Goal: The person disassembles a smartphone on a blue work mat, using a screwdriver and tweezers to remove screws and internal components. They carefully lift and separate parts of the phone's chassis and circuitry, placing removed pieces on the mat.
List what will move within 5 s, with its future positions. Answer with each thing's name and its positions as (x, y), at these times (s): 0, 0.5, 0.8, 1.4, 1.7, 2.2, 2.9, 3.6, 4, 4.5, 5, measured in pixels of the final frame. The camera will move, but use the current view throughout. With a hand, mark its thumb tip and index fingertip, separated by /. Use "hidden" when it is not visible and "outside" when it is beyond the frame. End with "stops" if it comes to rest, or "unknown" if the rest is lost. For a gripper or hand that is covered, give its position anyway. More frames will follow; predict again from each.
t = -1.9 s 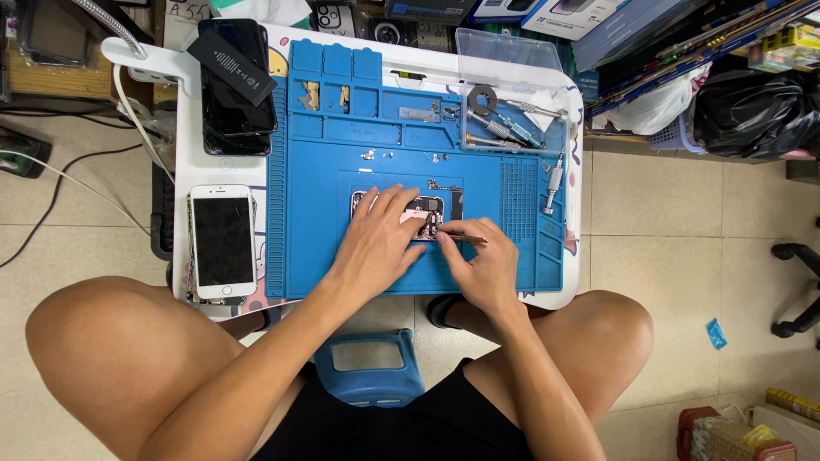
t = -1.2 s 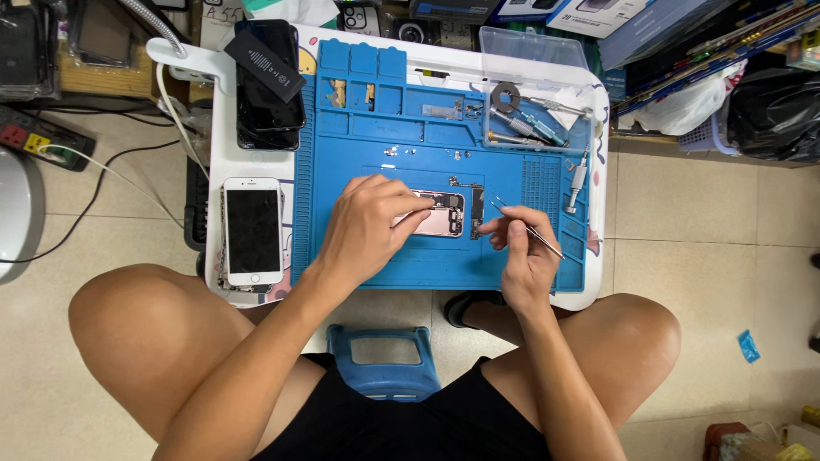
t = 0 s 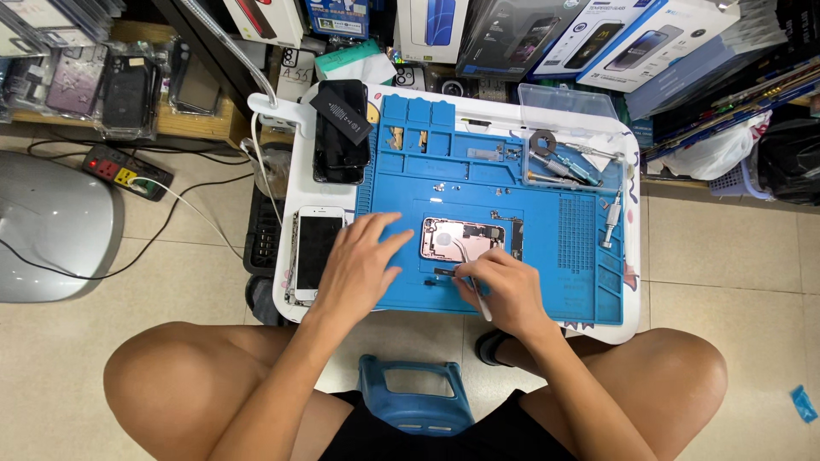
curved metal tweezers: (474, 284) (463, 281) (456, 282) (456, 283) (461, 284) (594, 255) (566, 244) (537, 244) (528, 247) (520, 253) (520, 256)
left hand: (393, 271)/(409, 237) (396, 272)/(409, 245) (397, 273)/(413, 247) (402, 269)/(418, 242) (412, 243)/(421, 231) (485, 263)/(486, 253) (490, 266)/(492, 247) stops
right hand: (465, 273)/(460, 277) (454, 273)/(451, 278) (451, 276)/(446, 278) (450, 277)/(446, 276) (462, 281)/(448, 276) (602, 247)/(585, 244) (560, 245)/(554, 233) (531, 244)/(530, 238) (518, 248)/(519, 241) (513, 250)/(513, 247) (510, 253)/(513, 249)

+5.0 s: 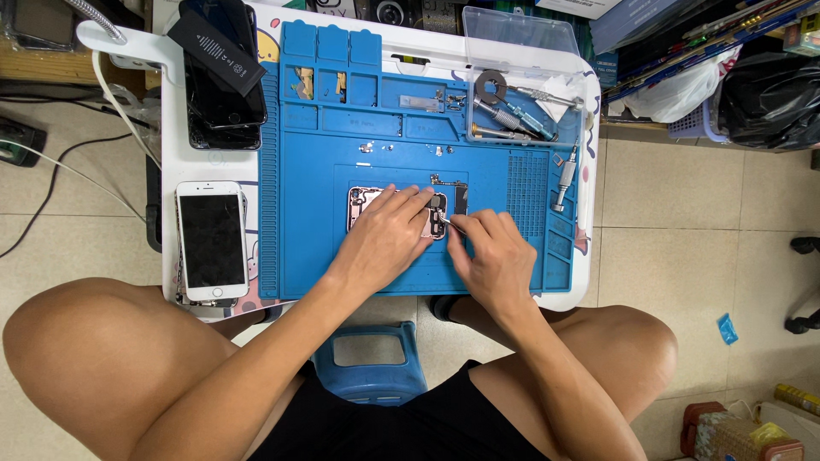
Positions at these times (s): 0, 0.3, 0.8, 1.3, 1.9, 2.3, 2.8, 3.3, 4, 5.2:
left hand: (431, 239)/(429, 213) (432, 238)/(429, 212) (432, 238)/(434, 216) (432, 240)/(436, 215) (428, 240)/(434, 215) (428, 240)/(434, 216) (427, 239)/(434, 214) (426, 240)/(433, 216) (425, 239)/(427, 218) (412, 236)/(404, 203)
right hand: (451, 226)/(454, 221) (456, 220)/(458, 219) (458, 219)/(458, 216) (458, 221)/(458, 217) (459, 217)/(457, 215) (464, 214)/(459, 213) (464, 214)/(461, 213) (467, 212)/(464, 211) (467, 213)/(464, 211) (460, 215)/(461, 210)

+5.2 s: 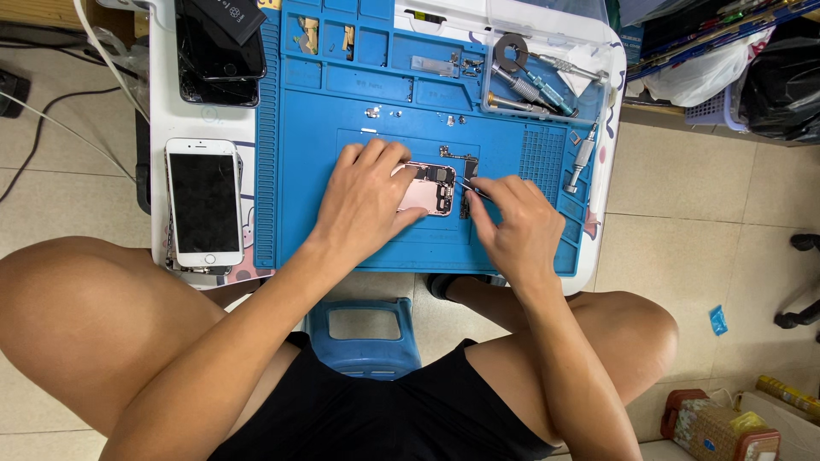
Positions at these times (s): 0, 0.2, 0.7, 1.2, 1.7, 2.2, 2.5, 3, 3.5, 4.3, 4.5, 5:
curved metal tweezers: (483, 193) (483, 194) (483, 195) (482, 196) (478, 196) (479, 194) (503, 190) (515, 222) (528, 257) (530, 264) (540, 210) (502, 193)
black speaker module: (436, 173) (436, 173) (436, 173) (436, 173) (437, 176) (441, 174) (443, 173) (467, 224) (474, 250) (470, 250) (457, 214) (424, 159)
left hand: (418, 210)/(412, 175) (416, 210)/(413, 175) (418, 212)/(418, 177) (418, 213)/(422, 179) (424, 198)/(422, 177) (426, 177)/(422, 176) (431, 181)/(428, 184) (450, 235)/(454, 235) (459, 260)/(463, 266) (456, 259)/(462, 260) (439, 224)/(445, 228) (403, 167)/(405, 178)
right hand: (471, 190)/(473, 185) (470, 190)/(470, 185) (472, 190)/(473, 184) (469, 190)/(468, 183) (461, 192)/(461, 182) (459, 188)/(459, 178) (487, 185)/(485, 174) (472, 224)/(474, 224) (476, 259)/(484, 268) (474, 263)/(480, 265) (520, 217)/(500, 205) (489, 183)/(488, 176)

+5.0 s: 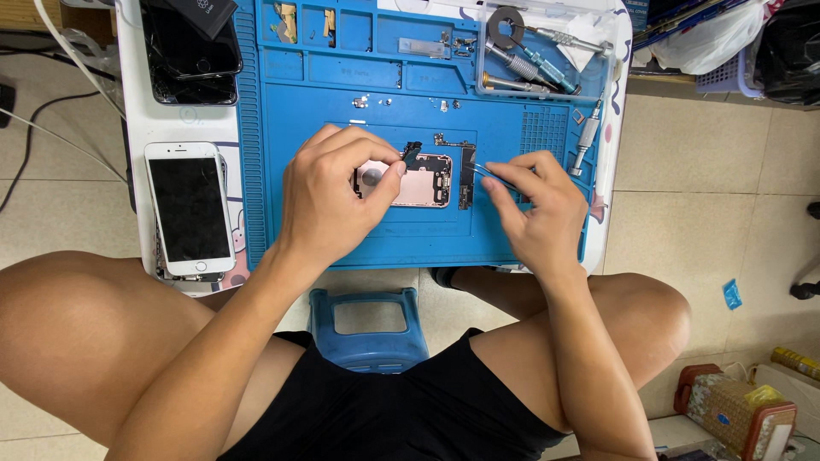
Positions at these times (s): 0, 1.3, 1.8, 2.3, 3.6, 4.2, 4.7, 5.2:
rose-gold phone chassis: (398, 179) (398, 179) (398, 179) (398, 179) (398, 179) (407, 186) (431, 219) (413, 198)
curved metal tweezers: (502, 182) (484, 186) (513, 190) (511, 224) (534, 179) (531, 190) (509, 218) (520, 242)
black speaker module: (413, 155) (425, 167) (454, 206) (462, 224) hidden (519, 178) (523, 183) (523, 183)
left hand: (394, 162)/(397, 174) (405, 174)/(407, 183) (437, 208)/(446, 213) (456, 240)/(463, 213) (410, 217)/(427, 161) (419, 204)/(430, 168) (427, 236)/(453, 202) (452, 274)/(442, 246)
right hand: (488, 172)/(486, 164) (473, 181)/(470, 177) (502, 192)/(484, 180) (470, 223)/(469, 230) (517, 179)/(517, 172) (525, 195)/(526, 184) (475, 212)/(467, 220) (472, 246)/(469, 246)

